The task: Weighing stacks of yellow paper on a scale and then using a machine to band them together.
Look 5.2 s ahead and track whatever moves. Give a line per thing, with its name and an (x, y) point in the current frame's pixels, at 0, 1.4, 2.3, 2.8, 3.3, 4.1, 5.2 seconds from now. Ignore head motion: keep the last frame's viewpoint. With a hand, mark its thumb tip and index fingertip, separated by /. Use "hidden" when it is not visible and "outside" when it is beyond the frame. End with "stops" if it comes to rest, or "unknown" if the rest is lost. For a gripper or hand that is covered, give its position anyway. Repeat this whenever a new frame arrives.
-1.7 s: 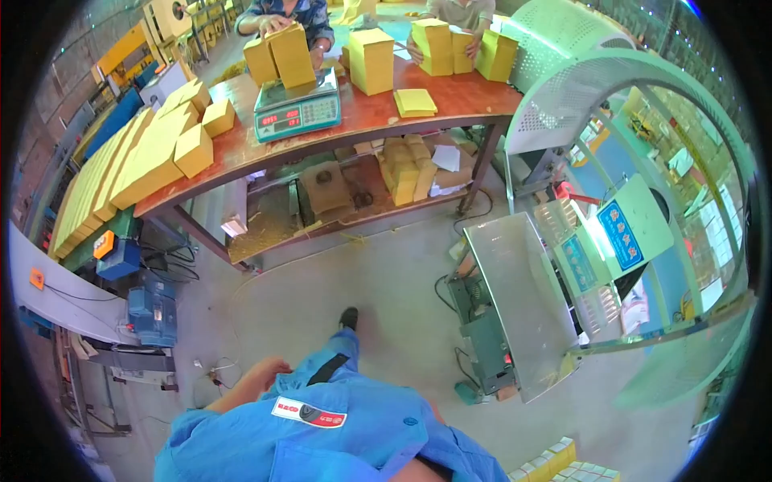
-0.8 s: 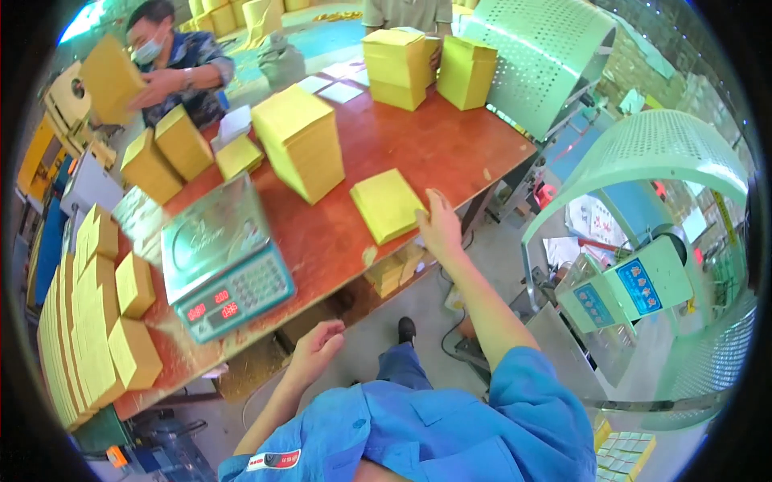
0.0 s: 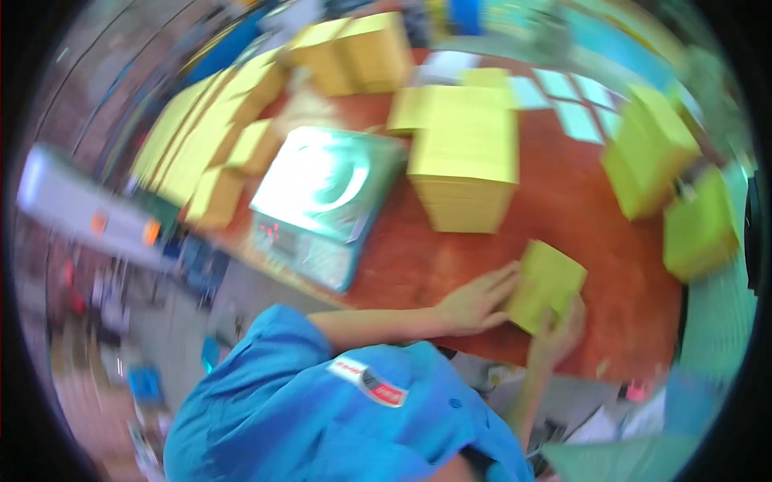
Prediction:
white paper sheet: hidden hidden (512, 342) (498, 332) (490, 337) (378, 358) (508, 292)
white paper sheet: hidden hidden hidden (503, 341) (504, 333) (429, 371) (555, 283)
left hand: (505, 318)/(518, 276) (378, 318)/(394, 306) (501, 348)/(499, 339) (496, 324)/(491, 323) (471, 335)/(462, 335) (365, 345)/(377, 333) (352, 176)/(360, 163)
right hand: (551, 309)/(572, 294) (521, 334)/(526, 344) (499, 353)/(503, 350) (509, 346)/(510, 349) (498, 325)/(502, 332) (407, 379)/(406, 370) (539, 291)/(553, 271)

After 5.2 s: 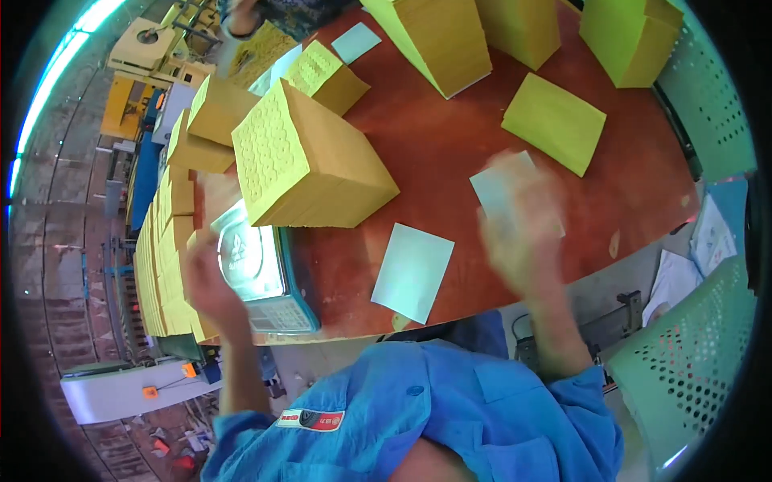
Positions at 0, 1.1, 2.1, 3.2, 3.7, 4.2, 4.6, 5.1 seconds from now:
tall stack of yellow paper: (308, 159) (326, 309) (166, 268) (195, 256) stops
white paper sheet: (507, 193) (530, 226) stops
left hand: (228, 250)/(229, 234) (271, 289)/(264, 235) (129, 278)/(147, 260) (133, 293)/(138, 275) (131, 285)/(137, 264) (141, 326)/(132, 299) (432, 263)/(438, 247) (462, 157)/(464, 151)
right hand: (481, 220)/(478, 192) (414, 240)/(400, 241) (226, 258)/(235, 245) (421, 274)/(416, 265) (424, 278)/(419, 270) (406, 284)/(401, 279) (424, 291)/(422, 285) (606, 144)/(620, 129)

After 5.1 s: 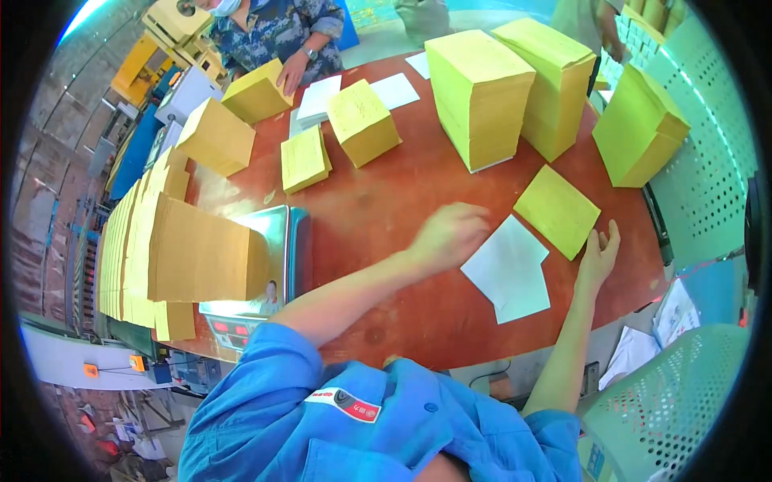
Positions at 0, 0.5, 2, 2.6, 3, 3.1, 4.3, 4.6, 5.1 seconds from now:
small bunch of embossed yellow sheets: (356, 107) (358, 103) (128, 229) (148, 224) (158, 228) (158, 230) (141, 253) (136, 260) hidden
left hand: (477, 230)/(480, 225) (358, 133)/(351, 123) (110, 238)/(124, 245) (133, 230)/(140, 244) (136, 237)/(149, 248) (134, 238)/(149, 249) (120, 259)/(131, 243) (138, 288)/(134, 276) (126, 292)/(124, 291)
right hand: (596, 234)/(610, 223) (590, 230)/(601, 215) (130, 235)/(136, 223) (148, 224)/(155, 214) (159, 231)/(170, 206) (163, 235)/(173, 208) (308, 273)/(305, 256) (305, 278)/(301, 264) (285, 293)/(279, 279)

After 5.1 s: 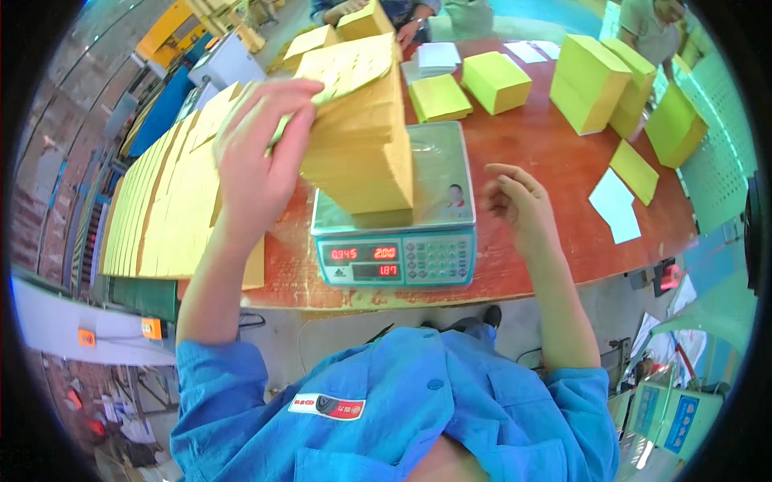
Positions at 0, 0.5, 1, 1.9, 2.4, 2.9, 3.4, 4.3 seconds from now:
tall stack of yellow paper: (359, 139) (359, 139) (359, 139) (339, 155) (352, 160) (436, 219) (577, 246) (618, 439)
a few embossed yellow sheets: (341, 72) (518, 200) (490, 65) stops
left hand: (311, 122)/(310, 117) (481, 274)/(488, 246) (414, 310)/(409, 297) (275, 74)/(294, 83) (300, 119)/(319, 133) (345, 161)/(367, 164) (588, 221)/(571, 217) (628, 449)/(619, 443)
right hand: (504, 177)/(486, 169) (540, 206)/(531, 186) (510, 64)/(504, 57) (405, 88)/(391, 100) (447, 237)/(438, 232) (483, 258)/(464, 247) (571, 292)/(559, 286) (582, 463)/(581, 453)

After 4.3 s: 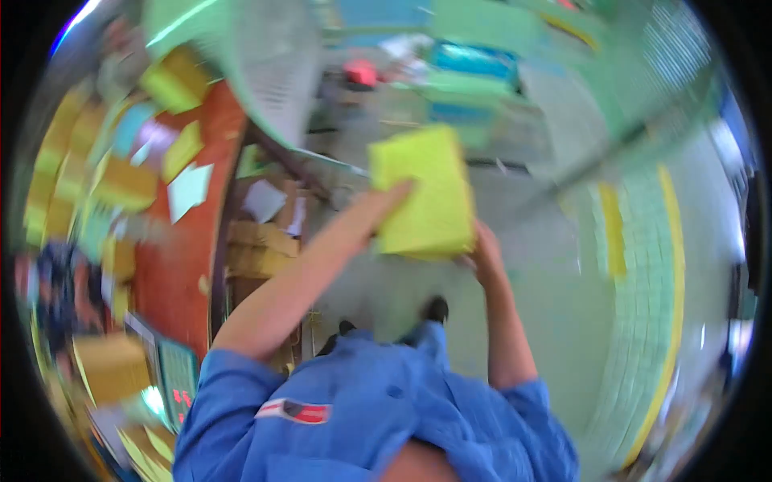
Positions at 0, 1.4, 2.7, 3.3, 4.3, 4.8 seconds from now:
tall stack of yellow paper: (422, 193) (500, 206) (500, 206) (506, 202) (469, 257) (466, 221)
white paper sheet: (183, 193) (221, 199) (518, 178) (500, 176) (502, 238) (406, 220)
white paper sheet: (200, 182) (228, 185) (547, 317) (512, 203) (472, 300) (534, 248)
left hand: (422, 183)/(431, 189) (216, 218)/(219, 209) (492, 144)/(501, 128) (505, 192)/(495, 148) (495, 267)/(519, 216) (414, 206)/(416, 191)
right hand: (481, 226)/(472, 225) (308, 245)/(309, 233) (553, 313)/(559, 293) (516, 199)/(510, 191) (489, 294)/(484, 297) (545, 247)/(533, 236)

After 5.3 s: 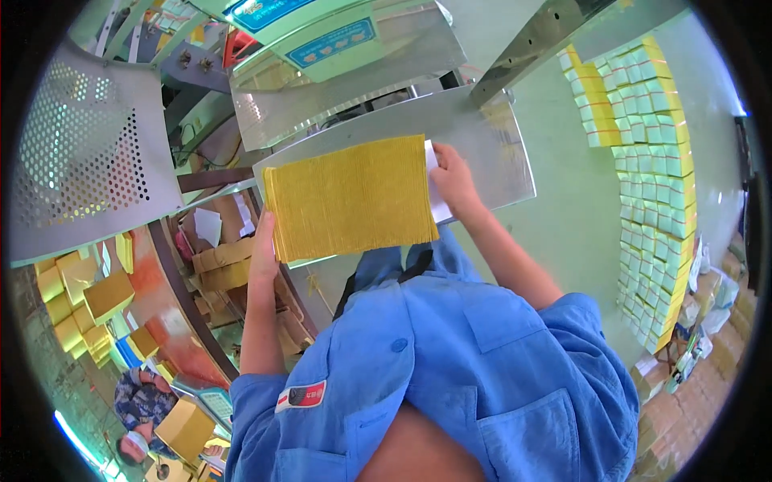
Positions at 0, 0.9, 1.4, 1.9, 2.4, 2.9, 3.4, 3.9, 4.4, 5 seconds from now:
tall stack of yellow paper: (350, 198) (365, 197) (351, 197) (351, 197) (399, 128) (430, 116) (422, 109) (434, 106) (419, 113) (399, 173)
white paper sheet: hidden hidden hidden hidden (312, 165) (350, 164) (344, 158) (337, 151) (330, 144) (309, 189)
white paper sheet: (435, 183) (455, 214) (439, 216) hidden hidden hidden hidden hidden hidden hidden
left hand: (267, 214)/(280, 199) (285, 209)/(294, 191) (271, 211)/(291, 200) (281, 194)/(298, 194) (327, 165)/(342, 154) (347, 153)/(356, 134) (333, 142)/(332, 113) (349, 137)/(350, 112) (330, 145)/(342, 125) (306, 197)/(333, 186)
right hand: (432, 174)/(428, 152) (437, 166)/(430, 157) (431, 177)/(422, 158) (429, 179)/(419, 161) (470, 111)/(470, 89) (535, 118)/(536, 112) (345, 169)/(321, 119) (517, 134)/(526, 94) (486, 139)/(487, 115) (479, 132)/(465, 131)

